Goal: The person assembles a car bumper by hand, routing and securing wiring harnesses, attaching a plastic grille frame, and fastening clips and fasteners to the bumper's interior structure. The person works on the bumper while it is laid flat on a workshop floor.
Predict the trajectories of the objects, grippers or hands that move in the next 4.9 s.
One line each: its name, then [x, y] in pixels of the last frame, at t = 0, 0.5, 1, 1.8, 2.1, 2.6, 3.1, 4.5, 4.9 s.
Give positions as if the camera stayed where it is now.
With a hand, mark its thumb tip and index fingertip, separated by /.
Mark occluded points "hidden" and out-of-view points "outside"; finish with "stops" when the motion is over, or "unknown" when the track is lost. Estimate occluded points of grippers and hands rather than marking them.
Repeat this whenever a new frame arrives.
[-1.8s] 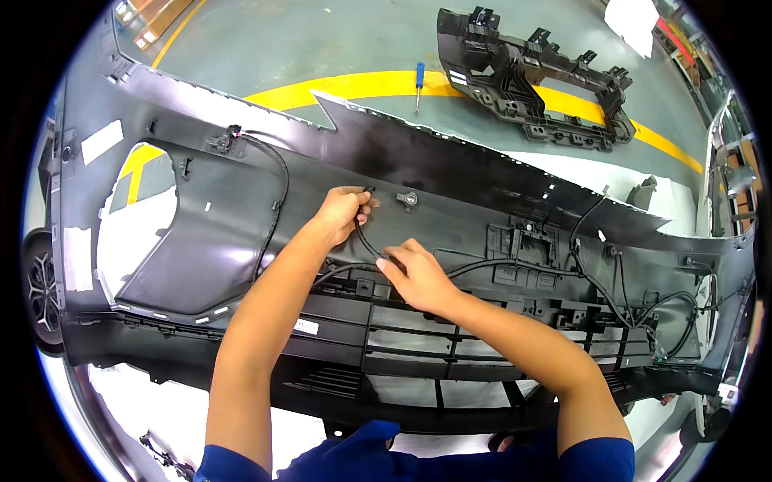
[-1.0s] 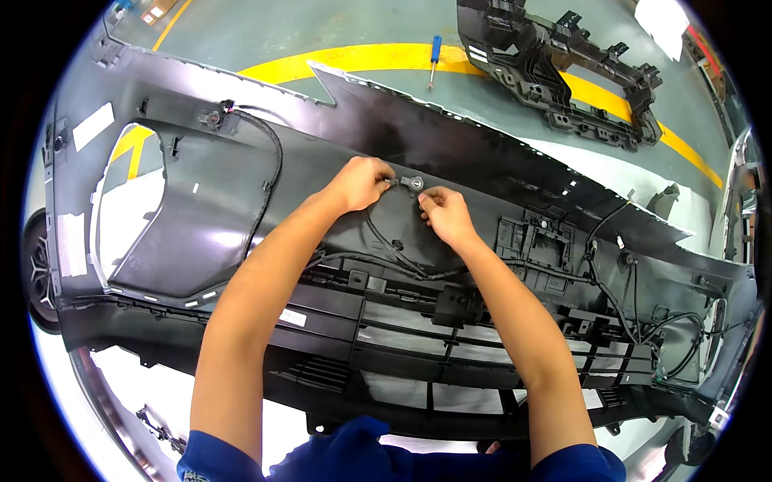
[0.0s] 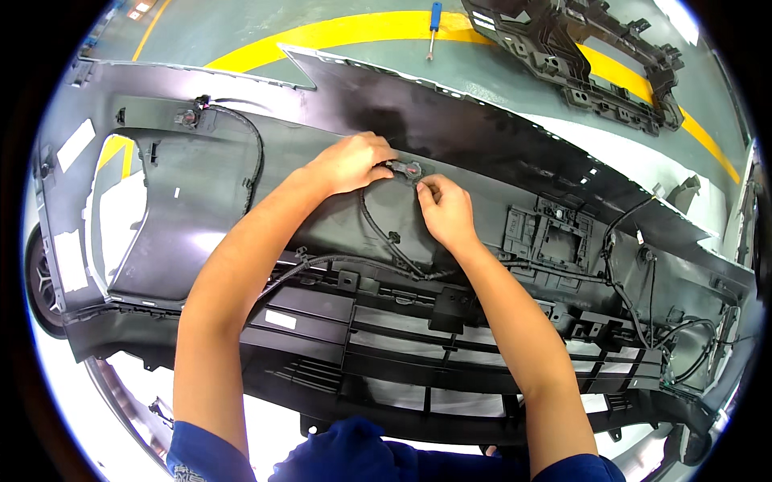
black wiring harness: [422, 276] [416, 276] [429, 271] [396, 248] [261, 184] [183, 183] [129, 267] [123, 232] [114, 207]
left hand: [388, 170]/[390, 158] [388, 173]/[386, 163] [397, 172]/[393, 159] [263, 148]/[258, 131] [158, 162]/[160, 166] [138, 176]/[136, 165] [169, 251]/[193, 240] [90, 206]/[98, 196] [54, 169]/[63, 156]
right hand: [420, 186]/[421, 186] [408, 187]/[411, 189] [421, 184]/[422, 185] [435, 173]/[438, 180] [233, 118]/[238, 96] [182, 60]/[193, 56] unknown

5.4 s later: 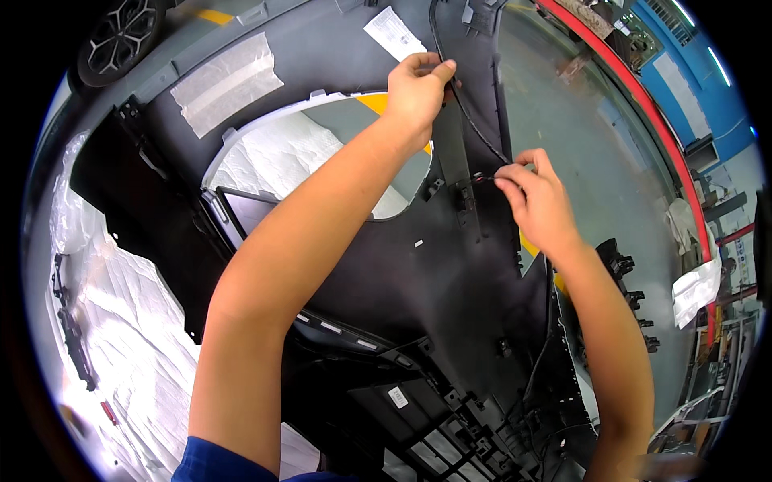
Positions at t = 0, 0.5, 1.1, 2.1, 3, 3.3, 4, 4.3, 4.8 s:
black wiring harness: [504, 163] [518, 227] [512, 225] [504, 205] [509, 164] [505, 163] [504, 168] [504, 187] [503, 182]
left hand: [454, 64]/[440, 60] [463, 135]/[463, 123] [475, 159]/[478, 139] [486, 149]/[499, 128] [446, 177]/[431, 188] [441, 177]/[429, 194] [432, 180]/[421, 192] [432, 182]/[422, 190] [431, 187]/[423, 190]
right hand: [500, 181]/[498, 173] [501, 178]/[493, 158] [498, 168]/[485, 159] [468, 177]/[473, 175] [467, 172]/[466, 171] [462, 181]/[462, 182] [461, 190]/[461, 187] [469, 186]/[465, 183] [470, 185]/[468, 184]

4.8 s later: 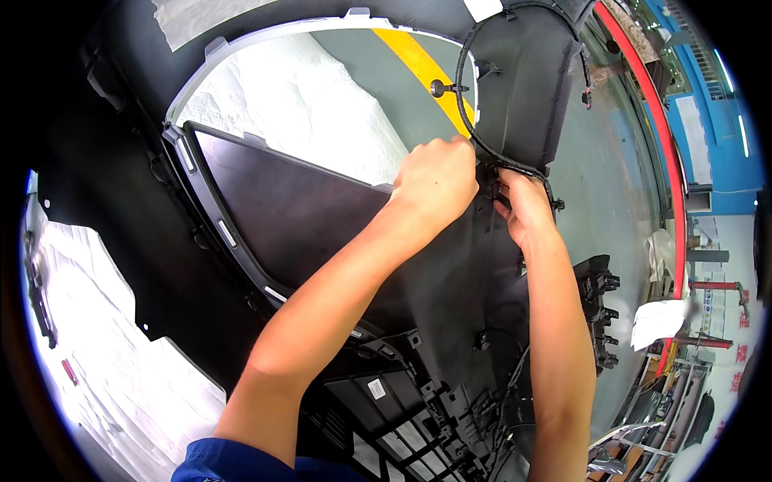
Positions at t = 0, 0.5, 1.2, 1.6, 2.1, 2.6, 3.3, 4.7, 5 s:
black wiring harness: [543, 181] [539, 164] [515, 221] [524, 158] [504, 199] [492, 212] [497, 232] [498, 242] [499, 247]
left hand: [462, 162]/[451, 162] [463, 163]/[450, 166] [461, 108]/[432, 100] [519, 140]/[495, 91] [497, 117]/[494, 99] unknown
right hand: [500, 169]/[495, 166] [501, 172]/[495, 162] [592, 82]/[590, 87] unknown

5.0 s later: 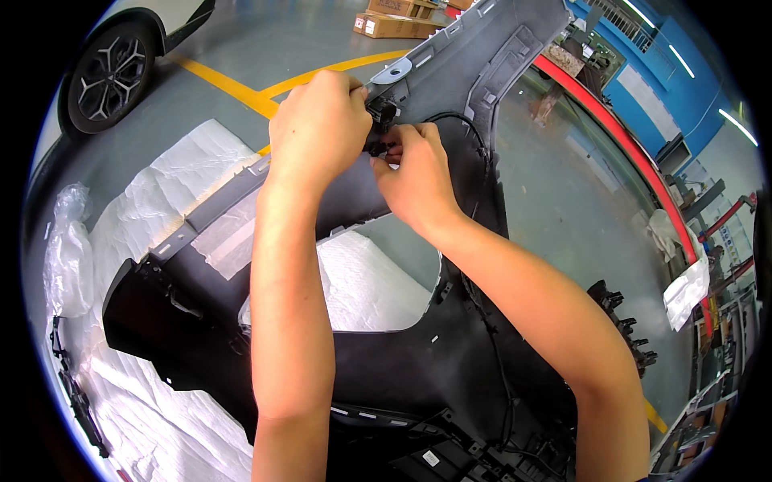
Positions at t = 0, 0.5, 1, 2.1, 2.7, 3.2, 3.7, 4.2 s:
black wiring harness: [490, 330] [495, 344] [489, 333] [485, 340] [485, 340] [485, 340] [520, 452] [528, 452]
left hand: [358, 93]/[350, 93] [358, 93]/[348, 94] [366, 113]/[347, 98] [354, 143]/[360, 80] [361, 140]/[353, 74] [325, 123]/[311, 79] [475, 327]/[496, 311] [494, 417]/[504, 409]
right hand: [384, 156]/[389, 140] [377, 148]/[385, 144] [384, 143]/[373, 134] [557, 426]/[554, 416] [583, 468]/[581, 461] [584, 479]/[582, 476] outside outside

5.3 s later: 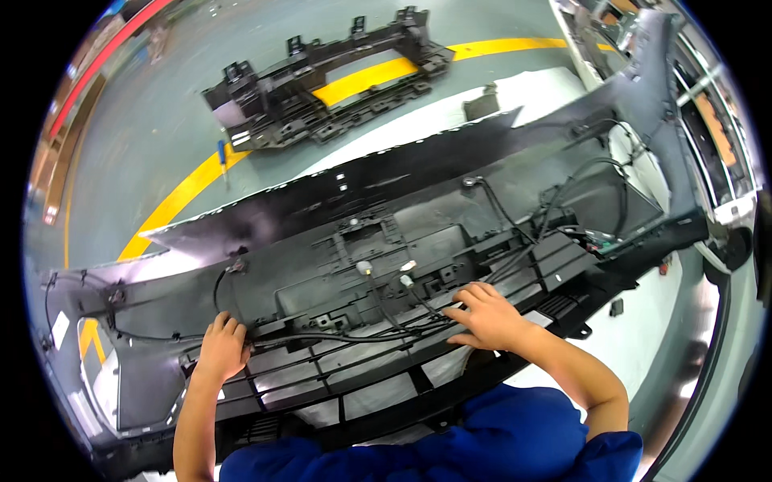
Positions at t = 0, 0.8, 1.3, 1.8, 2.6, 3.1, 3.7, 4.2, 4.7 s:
black wiring harness: [368, 339] [357, 340] [339, 336] [341, 340] [359, 328] stops
left hand: [247, 349]/[242, 331] [248, 361]/[245, 348] [245, 365]/[237, 351] [242, 374]/[231, 367] [295, 343]/[275, 316] [285, 325]/[271, 325] [276, 319]/[256, 316] [277, 315]/[257, 311] [277, 307]/[257, 309]
right hand: [455, 340]/[452, 310] [445, 332]/[429, 322] [444, 347]/[434, 333] [443, 347]/[440, 329] [426, 277]/[439, 256] [427, 259]/[452, 264] [425, 260]/[446, 251] [431, 254]/[444, 245] [432, 242]/[452, 235]

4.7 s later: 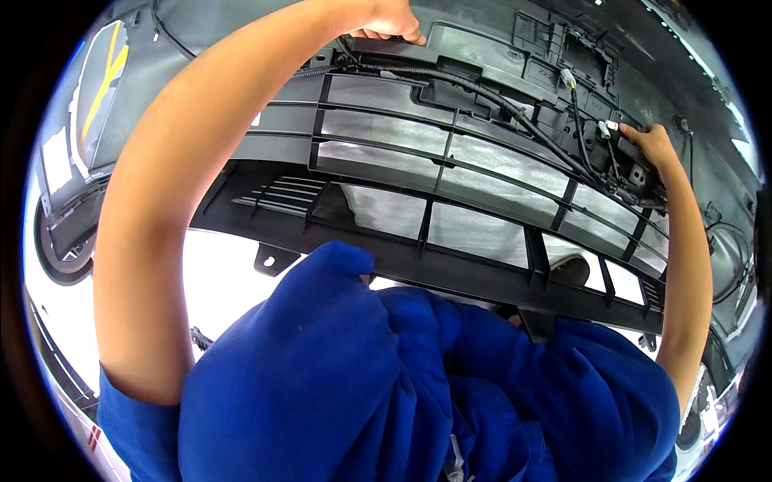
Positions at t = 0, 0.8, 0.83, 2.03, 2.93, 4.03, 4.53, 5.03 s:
left hand: [423, 42]/[388, 32] [515, 72]/[485, 50] [527, 89]/[490, 64] [520, 113]/[493, 89] [525, 90]/[495, 82] outside outside [331, 20]/[326, 26]
right hand: [624, 128]/[638, 142] [617, 126]/[636, 146] [617, 125]/[636, 147] [615, 128]/[639, 145] [609, 131]/[632, 151] [612, 132]/[631, 151] stops

